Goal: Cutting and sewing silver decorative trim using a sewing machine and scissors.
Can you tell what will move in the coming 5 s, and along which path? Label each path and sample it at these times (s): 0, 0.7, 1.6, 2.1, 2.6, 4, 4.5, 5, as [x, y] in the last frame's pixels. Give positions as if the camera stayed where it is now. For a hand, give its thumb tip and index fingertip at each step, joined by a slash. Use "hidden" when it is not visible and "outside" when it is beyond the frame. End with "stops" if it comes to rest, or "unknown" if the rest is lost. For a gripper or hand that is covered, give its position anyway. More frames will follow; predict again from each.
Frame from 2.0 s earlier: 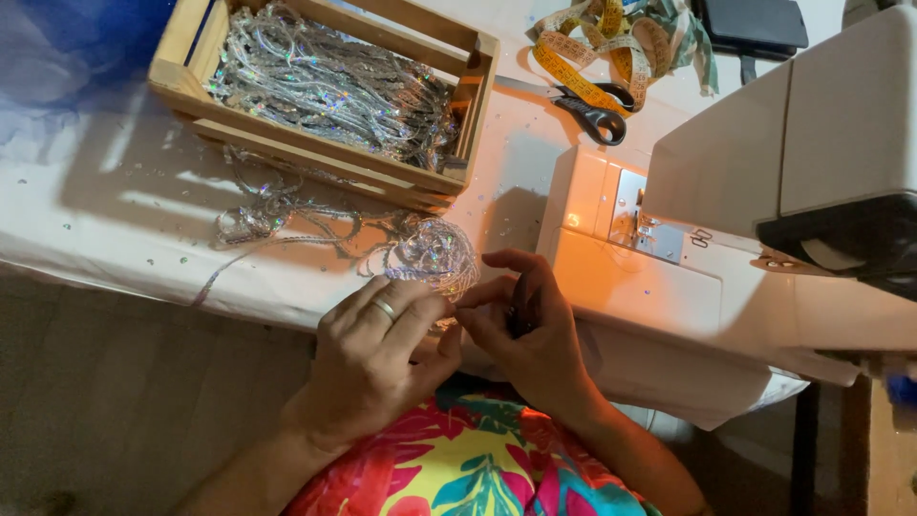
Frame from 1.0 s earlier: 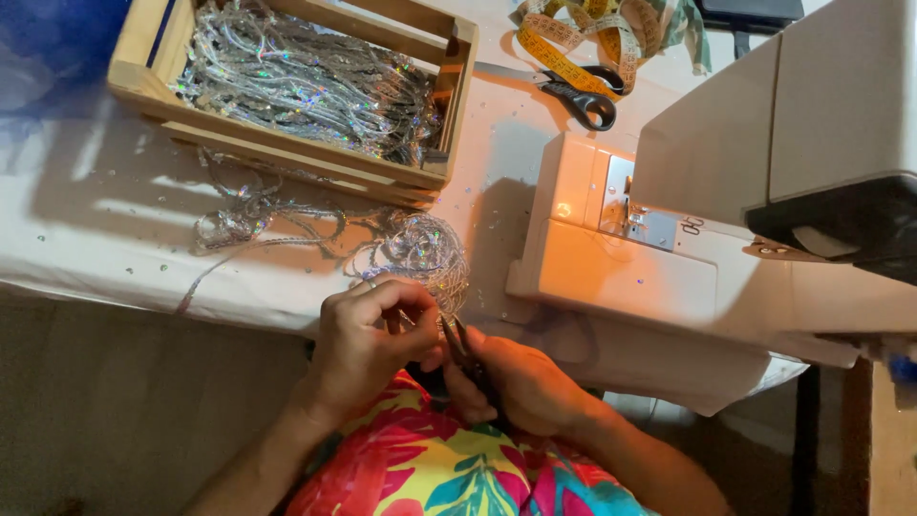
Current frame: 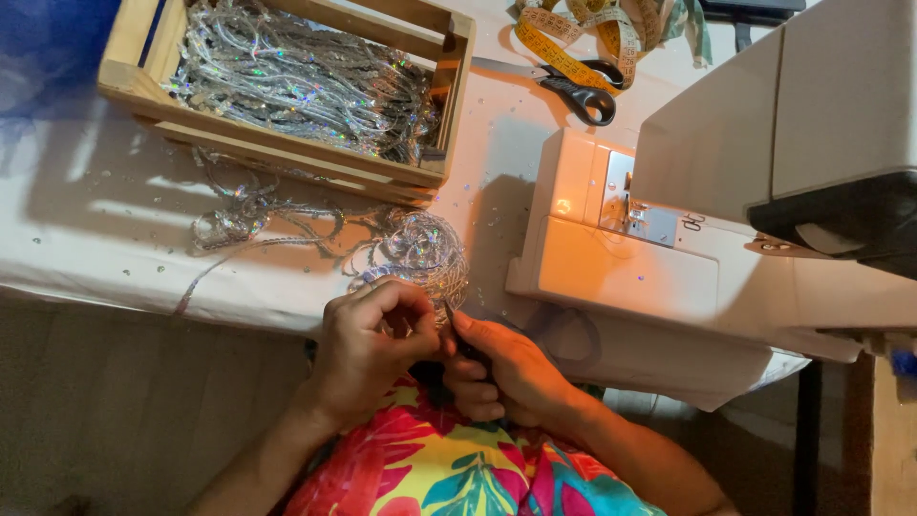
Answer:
small black thread snips: [464, 344] [532, 351] [511, 340] [508, 328] [498, 340] [492, 344] stops
left hand: [431, 327]/[426, 324] [375, 296]/[379, 255] [446, 333]/[446, 334] [444, 340]/[436, 338] [440, 346]/[437, 337] [435, 346]/[430, 342] [432, 347]/[430, 342] [426, 355]/[441, 314]
right hand: [456, 316]/[452, 355] [471, 365]/[493, 329] [471, 334]/[471, 341] [474, 331]/[473, 345] [462, 341]/[457, 346] [450, 343]/[460, 352] stops

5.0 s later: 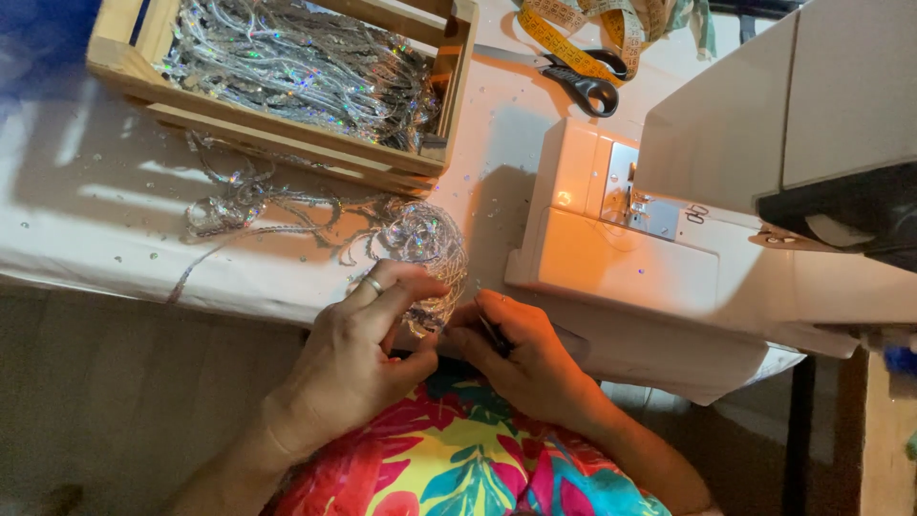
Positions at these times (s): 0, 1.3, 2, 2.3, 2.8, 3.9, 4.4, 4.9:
small black thread snips: [493, 334] hidden [461, 294] [427, 274] [409, 273] [459, 305] [447, 297] [471, 274]
left hand: [427, 343]/[442, 302] [446, 297]/[456, 283] [393, 268]/[391, 256] [382, 273]/[381, 262] [376, 280]/[378, 270] [387, 285]/[388, 269] [395, 289]/[393, 272] [399, 296]/[404, 274]
right hand: [453, 332]/[458, 339] [475, 337]/[465, 327] [449, 314]/[444, 293] [419, 288]/[430, 274] [410, 286]/[421, 277] [399, 300]/[409, 281] [413, 287]/[411, 282] [437, 283]/[435, 285]

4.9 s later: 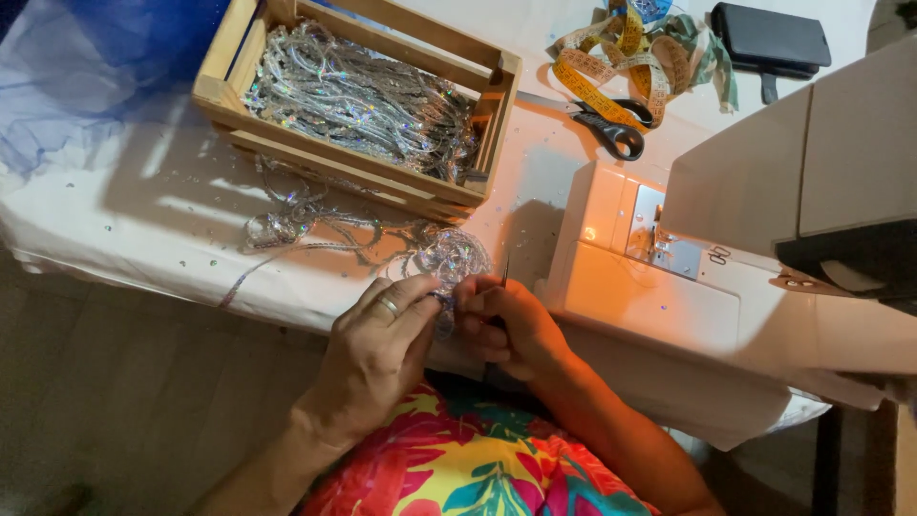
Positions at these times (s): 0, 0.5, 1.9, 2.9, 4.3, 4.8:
silver sequin fringe trim on blue strip: [449, 269] [452, 281] [444, 276] [444, 264] [192, 57] [120, 43]
small black thread snips: [500, 298] [512, 342] [502, 305] [490, 283] [497, 214] [498, 260]
left hand: [436, 313]/[442, 293] [424, 316]/[424, 319] [417, 302]/[420, 276] [417, 281]/[430, 275] [430, 114]/[444, 117] [470, 109]/[479, 108]
right hand: [467, 304]/[466, 306] [487, 310]/[497, 326] [457, 302]/[461, 273] [423, 300]/[430, 292] [411, 206]/[469, 232] [439, 300]/[433, 197]

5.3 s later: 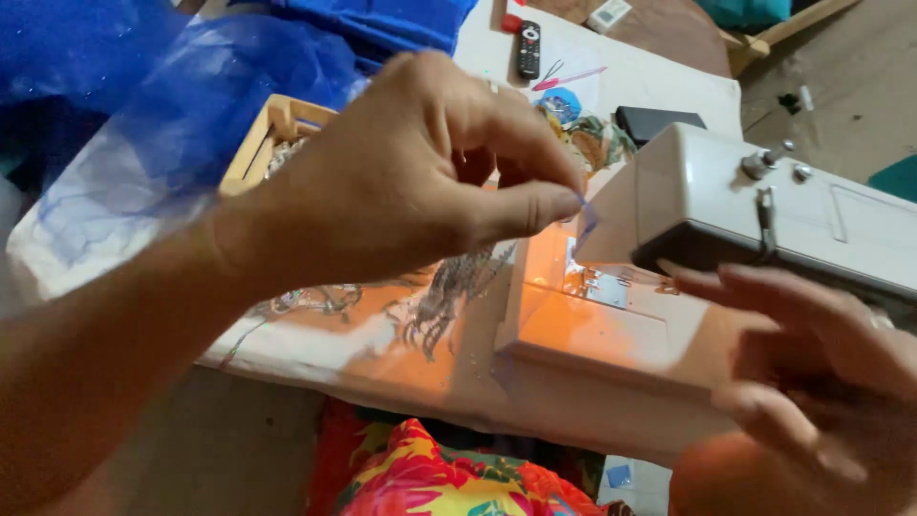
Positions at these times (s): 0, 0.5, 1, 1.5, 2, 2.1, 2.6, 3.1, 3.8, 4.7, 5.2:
silver sequin fringe trim on blue strip: [458, 287] [511, 305] [520, 320] [558, 301] [539, 282] [539, 274] [555, 267] [540, 209] [522, 265] [524, 249] [528, 243]
small black thread snips: [551, 280] [710, 267] [741, 285] [795, 314] [771, 356] [762, 357] [757, 358] [683, 379] [589, 406] [631, 366] [654, 344]
left hand: [579, 207]/[579, 212] [600, 247]/[596, 269] [495, 315]/[497, 326] [466, 278]/[474, 280] [467, 214]/[476, 209] [473, 201]/[482, 194] [484, 182]/[489, 177] [517, 78]/[514, 89] [552, 192]/[559, 193] [559, 198]/[568, 199] [560, 189]/[569, 190]
right hand: [706, 383]/[690, 274] [605, 265]/[600, 218] [628, 270]/[639, 271] [680, 297]/[681, 287] [675, 339]/[677, 336] [669, 348]/[669, 346] [684, 341]/[678, 342] [616, 366]/[604, 352] [540, 394]/[529, 389] [582, 361]/[592, 314] [619, 343]/[654, 324]

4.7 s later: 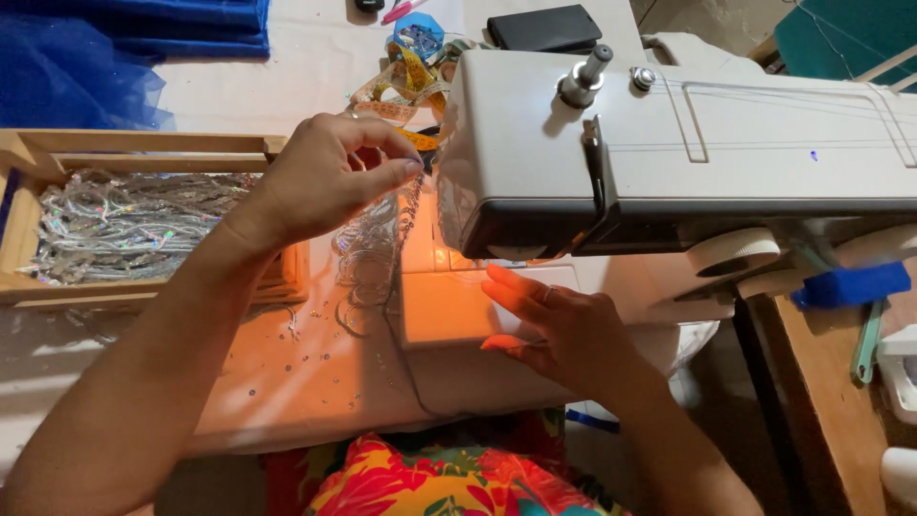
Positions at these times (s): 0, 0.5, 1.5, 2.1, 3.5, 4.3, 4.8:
silver sequin fringe trim on blue strip: [384, 244] [381, 240] [366, 242] [358, 248] [419, 252] [417, 230] [416, 248]
small black thread snips: [548, 327] [566, 297] hidden hidden hidden hidden hidden
left hand: [405, 173]/[419, 170] [398, 165]/[412, 161] [395, 149]/[395, 155] [386, 151]/[388, 153] [416, 287]/[415, 261] [445, 315]/[434, 288] [432, 360]/[397, 339]
right hand: [488, 345]/[489, 290] [529, 307]/[565, 273] [537, 250]/[546, 251] [399, 337]/[388, 301] [478, 357]/[478, 352] [485, 320]/[478, 298] [464, 331]/[464, 282]

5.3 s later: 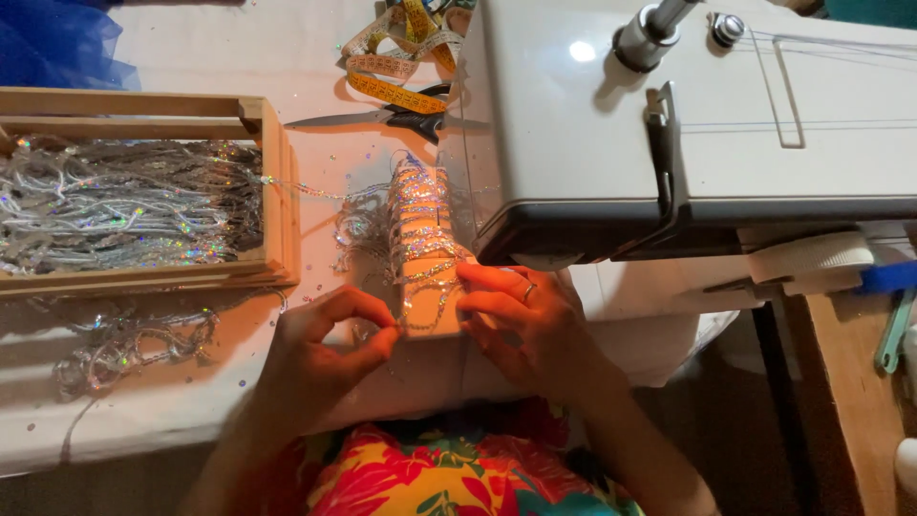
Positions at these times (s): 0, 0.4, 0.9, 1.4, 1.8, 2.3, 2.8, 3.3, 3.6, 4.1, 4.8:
silver sequin fringe trim on blue strip: [415, 229] [417, 230] [419, 229] [416, 229] [418, 220] [401, 225] stops
left hand: [389, 333]/[387, 331] [364, 303]/[372, 283] [395, 279]/[401, 288] [385, 280]/[354, 306] [407, 307]/[419, 301] [437, 293]/[447, 289] [435, 297]/[445, 293] [459, 315]/[443, 300] [458, 305]/[443, 311] [464, 307]/[458, 309] [473, 308]/[460, 294]
right hand: [469, 321]/[461, 307] [461, 326]/[459, 302] [456, 327]/[458, 275] [454, 329]/[465, 268] [461, 328]/[468, 268] [449, 409]/[488, 375] [481, 373]/[487, 349] [493, 355]/[490, 367] [496, 347]/[484, 354] [501, 341]/[489, 348] [509, 324]/[488, 317]

